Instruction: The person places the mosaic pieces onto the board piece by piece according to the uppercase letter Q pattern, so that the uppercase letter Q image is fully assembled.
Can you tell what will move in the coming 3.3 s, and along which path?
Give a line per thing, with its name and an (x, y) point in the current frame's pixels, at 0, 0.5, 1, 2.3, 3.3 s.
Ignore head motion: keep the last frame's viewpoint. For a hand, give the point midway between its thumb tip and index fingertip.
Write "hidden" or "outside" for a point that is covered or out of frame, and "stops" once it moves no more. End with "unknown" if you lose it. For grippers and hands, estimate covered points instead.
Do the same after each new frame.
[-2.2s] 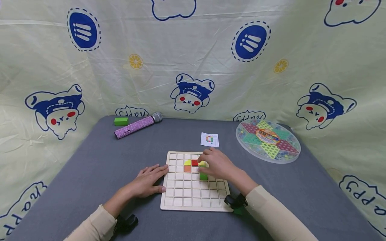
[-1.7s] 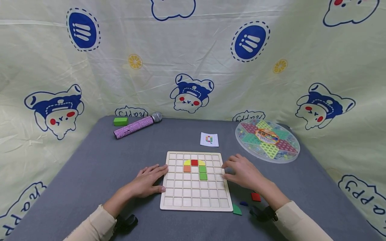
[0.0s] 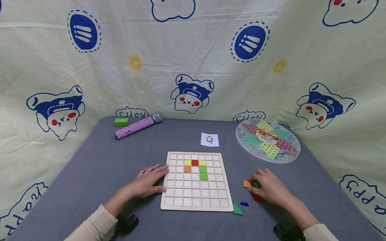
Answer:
orange square tile: (247, 184) (247, 185) (238, 180) (189, 175) (187, 175)
right hand: (254, 185) (254, 185) (245, 180) (199, 174) (199, 174)

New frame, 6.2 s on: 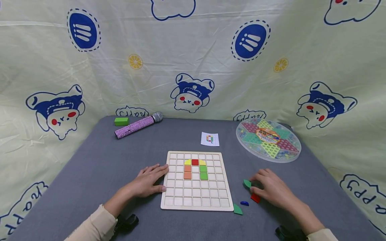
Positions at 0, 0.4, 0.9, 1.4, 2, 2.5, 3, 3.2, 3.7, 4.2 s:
green quarter-circle tile: (247, 183) (230, 181) (205, 180) (190, 183) stops
right hand: (255, 185) (238, 182) (215, 179) (200, 182) (197, 181) (203, 180) (226, 178) (236, 181) (253, 191) (257, 197)

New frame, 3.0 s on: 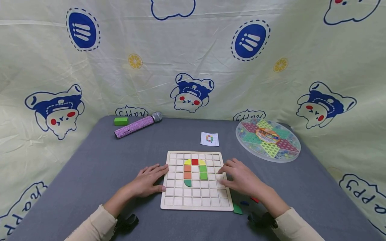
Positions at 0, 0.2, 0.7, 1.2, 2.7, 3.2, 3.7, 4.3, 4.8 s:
red square tile: (255, 199) (255, 199) (255, 198) (256, 197) (248, 194) (226, 188) (207, 188) (197, 183) (196, 184)
right hand: (226, 177) (236, 181) (253, 190) (257, 197) (254, 193) (234, 188) (215, 187) (206, 183) (205, 183)

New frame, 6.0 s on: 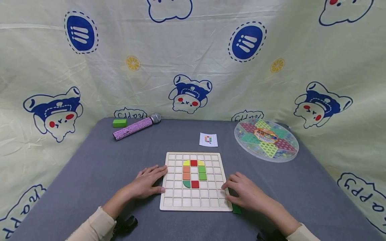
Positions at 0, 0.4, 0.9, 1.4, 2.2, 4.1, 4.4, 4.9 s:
green quarter-circle tile: (236, 210) (236, 210) (237, 210) (235, 214) (235, 219) (204, 183) stops
right hand: (229, 192) (240, 200) (242, 204) (241, 210) (239, 219) (210, 183) stops

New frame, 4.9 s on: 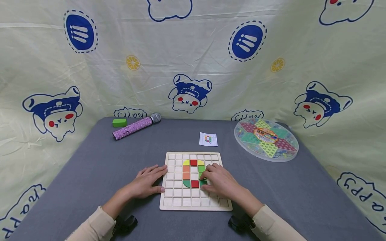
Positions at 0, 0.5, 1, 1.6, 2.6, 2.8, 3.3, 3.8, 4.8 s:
right hand: (208, 183) (218, 182) (237, 190) (246, 197) (252, 208) (251, 205) (251, 198) (255, 205) (249, 197)

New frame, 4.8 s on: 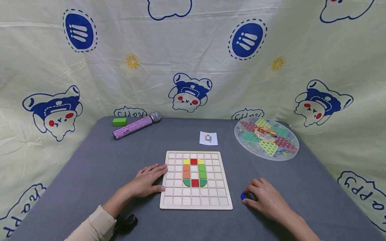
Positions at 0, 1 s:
small blue semicircle tile: (244, 196) (205, 190)
right hand: (249, 196) (212, 189)

